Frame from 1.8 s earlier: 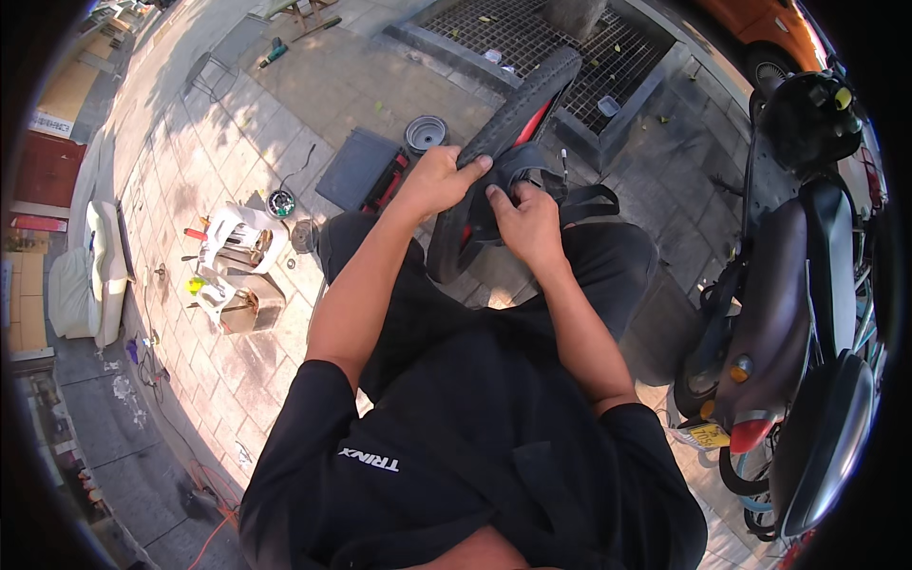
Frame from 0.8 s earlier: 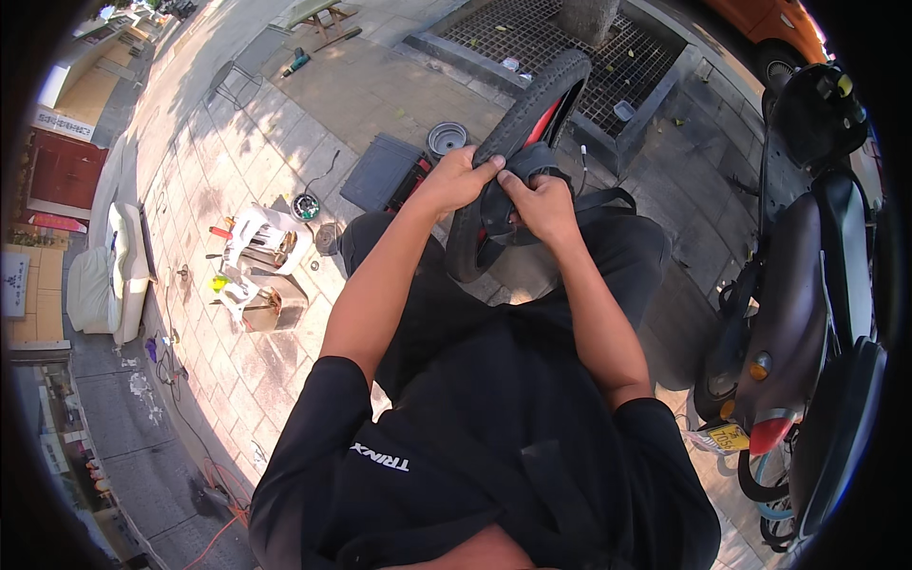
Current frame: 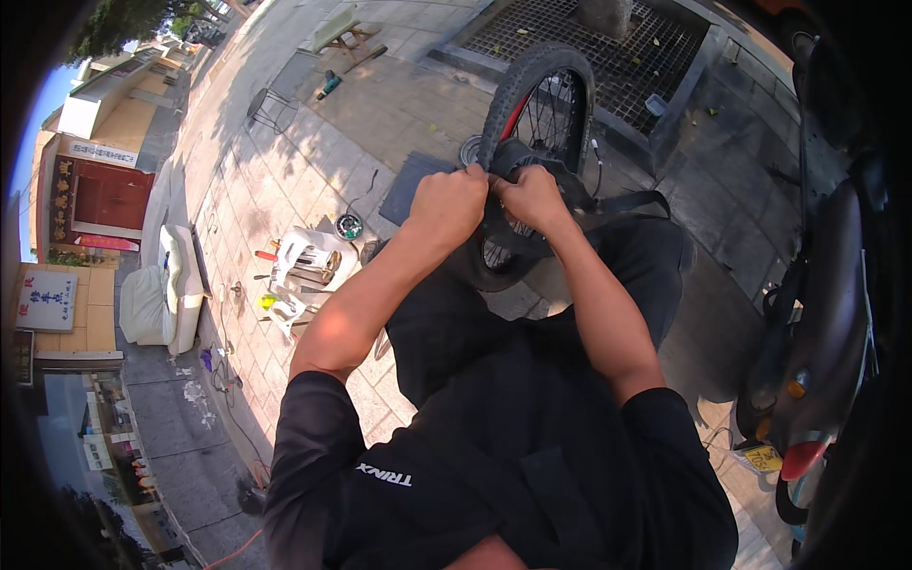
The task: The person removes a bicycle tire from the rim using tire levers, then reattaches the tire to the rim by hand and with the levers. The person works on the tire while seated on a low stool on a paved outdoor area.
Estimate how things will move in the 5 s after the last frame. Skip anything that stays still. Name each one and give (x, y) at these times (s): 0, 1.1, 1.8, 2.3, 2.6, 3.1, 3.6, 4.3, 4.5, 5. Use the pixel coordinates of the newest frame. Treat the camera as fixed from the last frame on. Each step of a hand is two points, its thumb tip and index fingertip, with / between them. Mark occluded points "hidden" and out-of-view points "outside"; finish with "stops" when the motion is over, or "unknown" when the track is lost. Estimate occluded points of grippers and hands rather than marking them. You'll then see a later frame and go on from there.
bicycle wheel with black tire and hub motor: (533, 157) (532, 155) (522, 158) (566, 177) (559, 181) (552, 172) (550, 160) (515, 154) (518, 149) (521, 157)
black rubber inner tube: (567, 188) (573, 188) (543, 191) (597, 242) (602, 257) (606, 249) (585, 204) (568, 201) (572, 198) (586, 207)
left hand: (487, 180)/(467, 186) (483, 182)/(458, 190) (485, 180)/(468, 195) (559, 211)/(542, 226) (567, 227)/(549, 237) (569, 235)/(553, 241) (546, 195)/(524, 199) (473, 187)/(455, 186) (478, 184)/(453, 184) (478, 160)/(481, 172)
right hand: (489, 180)/(508, 198) (495, 179)/(497, 186) (518, 183)/(514, 190) (585, 249)/(591, 234) (590, 271)/(599, 252) (589, 259)/(597, 258) (570, 217)/(582, 227) (481, 174)/(485, 180) (482, 175)/(483, 181) (498, 176)/(492, 167)

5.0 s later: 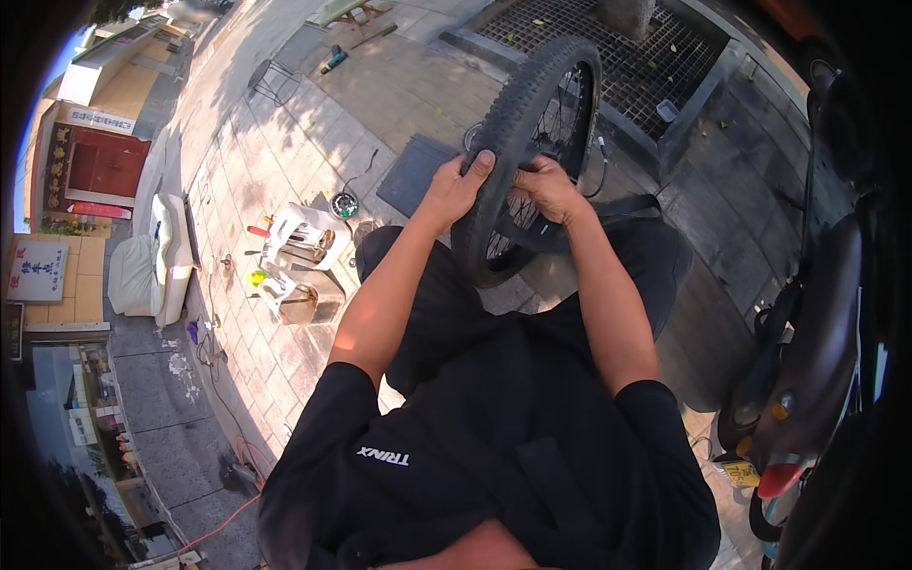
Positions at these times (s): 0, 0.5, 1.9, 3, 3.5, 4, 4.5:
bicycle wheel with black tire and hub motor: (530, 154) (536, 147) (588, 152) (590, 166) stops
black rubber inner tube: (591, 211) (595, 190) (613, 155) (628, 167) (646, 169) (650, 183) (653, 191)
left hand: (487, 154)/(487, 165) (496, 86)/(513, 107) (490, 174)/(512, 183) (518, 215)/(504, 214) (513, 221)/(484, 216) (509, 207)/(481, 199) (500, 220)/(488, 212)
right hand: (505, 171)/(498, 161) (489, 244)/(524, 193) (562, 253)/(564, 229) (544, 242)/(543, 247) (581, 245)/(576, 244) (552, 254)/(545, 255) (587, 247)/(580, 248)

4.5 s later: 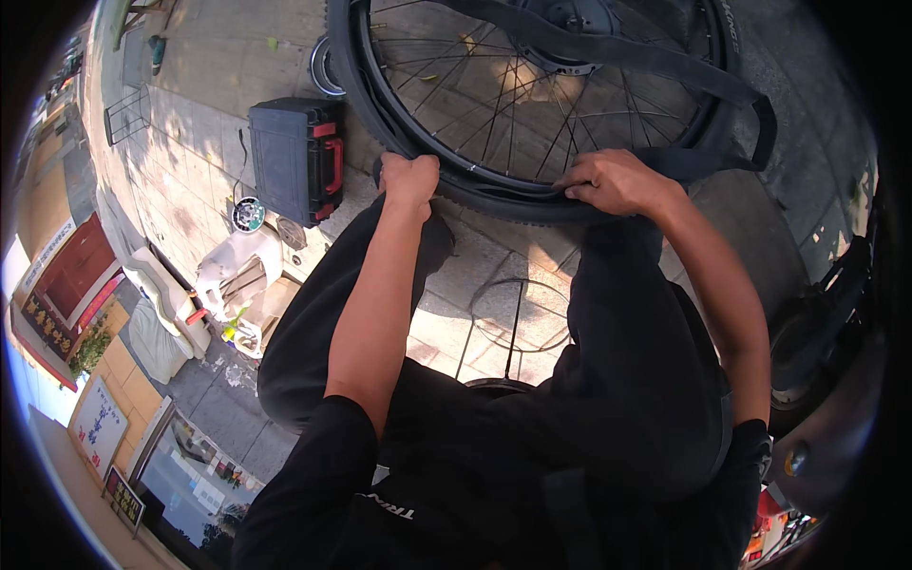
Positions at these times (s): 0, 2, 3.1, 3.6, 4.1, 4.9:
black rubber inner tube: (684, 71) (632, 156) (649, 154) (696, 122) (677, 144) (698, 141)
left hand: (425, 160)/(405, 147) (446, 180)/(400, 171) (444, 152)/(390, 147) (414, 163)/(394, 159) (454, 178)/(409, 162) (468, 183)/(462, 177)
right hand: (575, 188)/(564, 185) outside (510, 197)/(506, 197) (586, 195)/(580, 185) (550, 204)/(542, 193) (595, 183)/(587, 178)

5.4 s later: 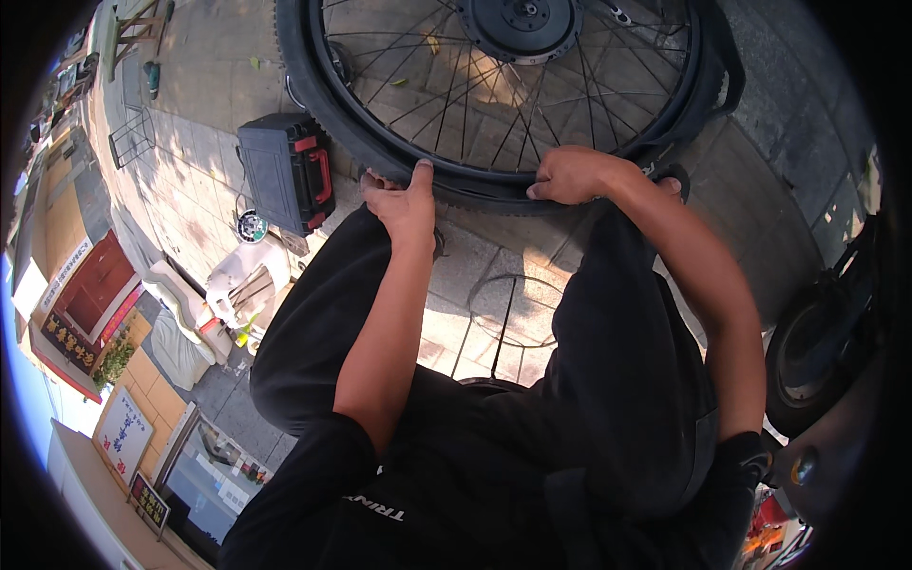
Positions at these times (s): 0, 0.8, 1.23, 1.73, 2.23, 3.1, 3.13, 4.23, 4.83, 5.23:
black rubber inner tube: (684, 121) (689, 98) (668, 125) (659, 122) (667, 125) (676, 102) (676, 101) (693, 67) hidden hidden
left hand: (414, 162)/(374, 161) (529, 219)/(522, 207) (492, 218)/(497, 192) (519, 219)/(524, 205) (497, 221)/(505, 207) (497, 212)/(499, 199) (495, 211)/(497, 198) (481, 207)/(493, 184) (534, 208)/(544, 192) (534, 207)/(540, 190)
right hand: (534, 190)/(551, 193) (644, 148)/(655, 148) (595, 189)/(619, 196) (629, 150)/(629, 143) (589, 185)/(591, 187) (584, 221)/(606, 203) (592, 217)/(610, 197) (682, 122)/(689, 120) (704, 30)/(726, 28) (673, 8)/(724, 10)

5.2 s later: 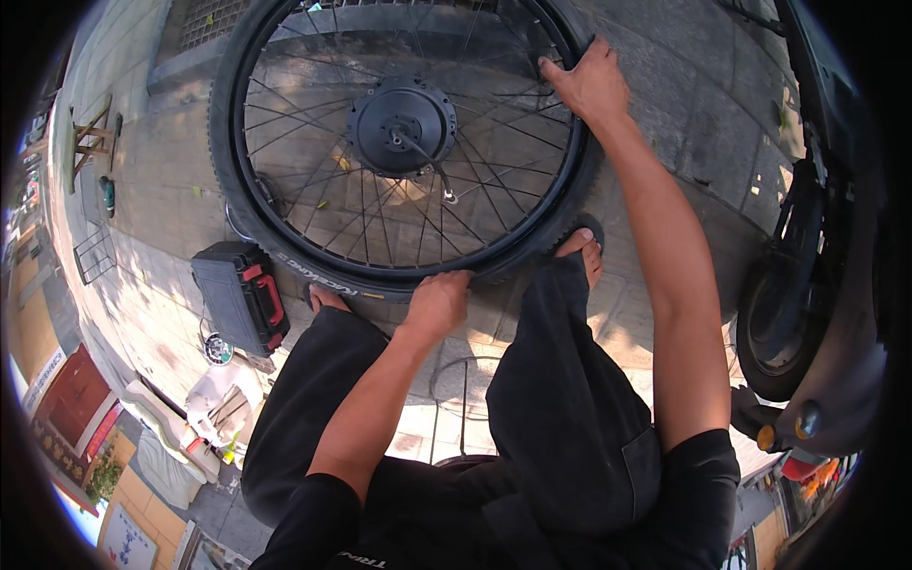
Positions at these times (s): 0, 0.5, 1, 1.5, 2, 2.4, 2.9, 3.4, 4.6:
bicycle wheel with black tire and hub motor: (402, 127) (401, 126) (402, 127) (389, 124) (395, 120) stops
left hand: (465, 294)/(467, 277) (471, 293)/(470, 272) (456, 292)/(439, 277) (391, 280)/(394, 270) (390, 287)/(388, 272) (359, 283)/(381, 273) (334, 277)/(349, 270) (291, 250)/(311, 253) (252, 199)/(274, 213)
right hand: (550, 66)/(599, 45) (567, 68)/(604, 45) (586, 137)/(603, 137) (580, 171)/(570, 170) (561, 207)/(556, 198) (573, 195)/(565, 190) (591, 169)/(575, 172) (590, 121)/(585, 132) (562, 19)/(574, 51)

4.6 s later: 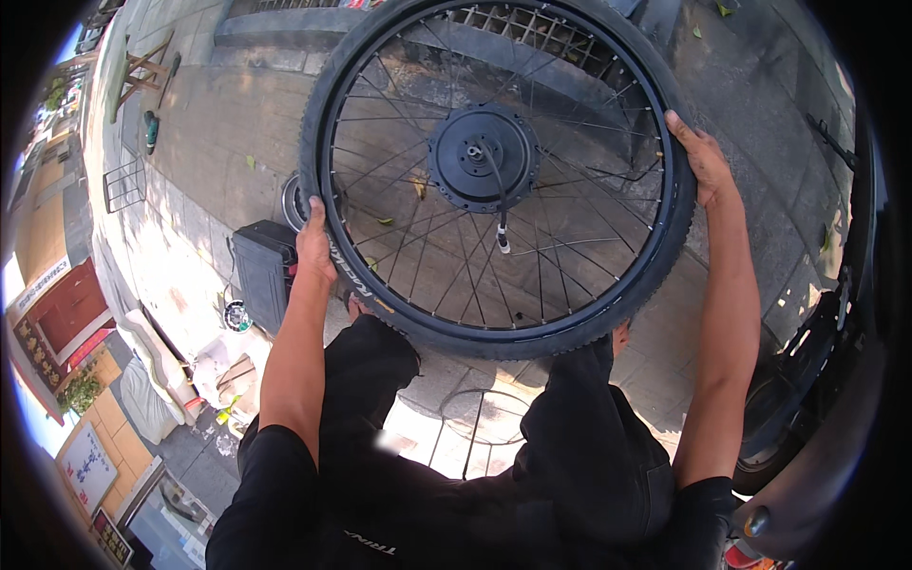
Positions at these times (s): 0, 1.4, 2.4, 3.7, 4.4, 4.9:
bicycle wheel with black tire and hub motor: (483, 157) (456, 386) (492, 375) (475, 479) (469, 488) (441, 516)
left hand: (314, 195)/(333, 213) (242, 303)/(207, 269) (230, 292)/(218, 260) (277, 403)/(270, 376) (321, 417)/(292, 401) (329, 507)/(270, 528)
right hand: (670, 109)/(667, 136) (672, 452)/(726, 399) (685, 484)/(757, 411) (692, 528)/(797, 455) outside/(758, 548) outside

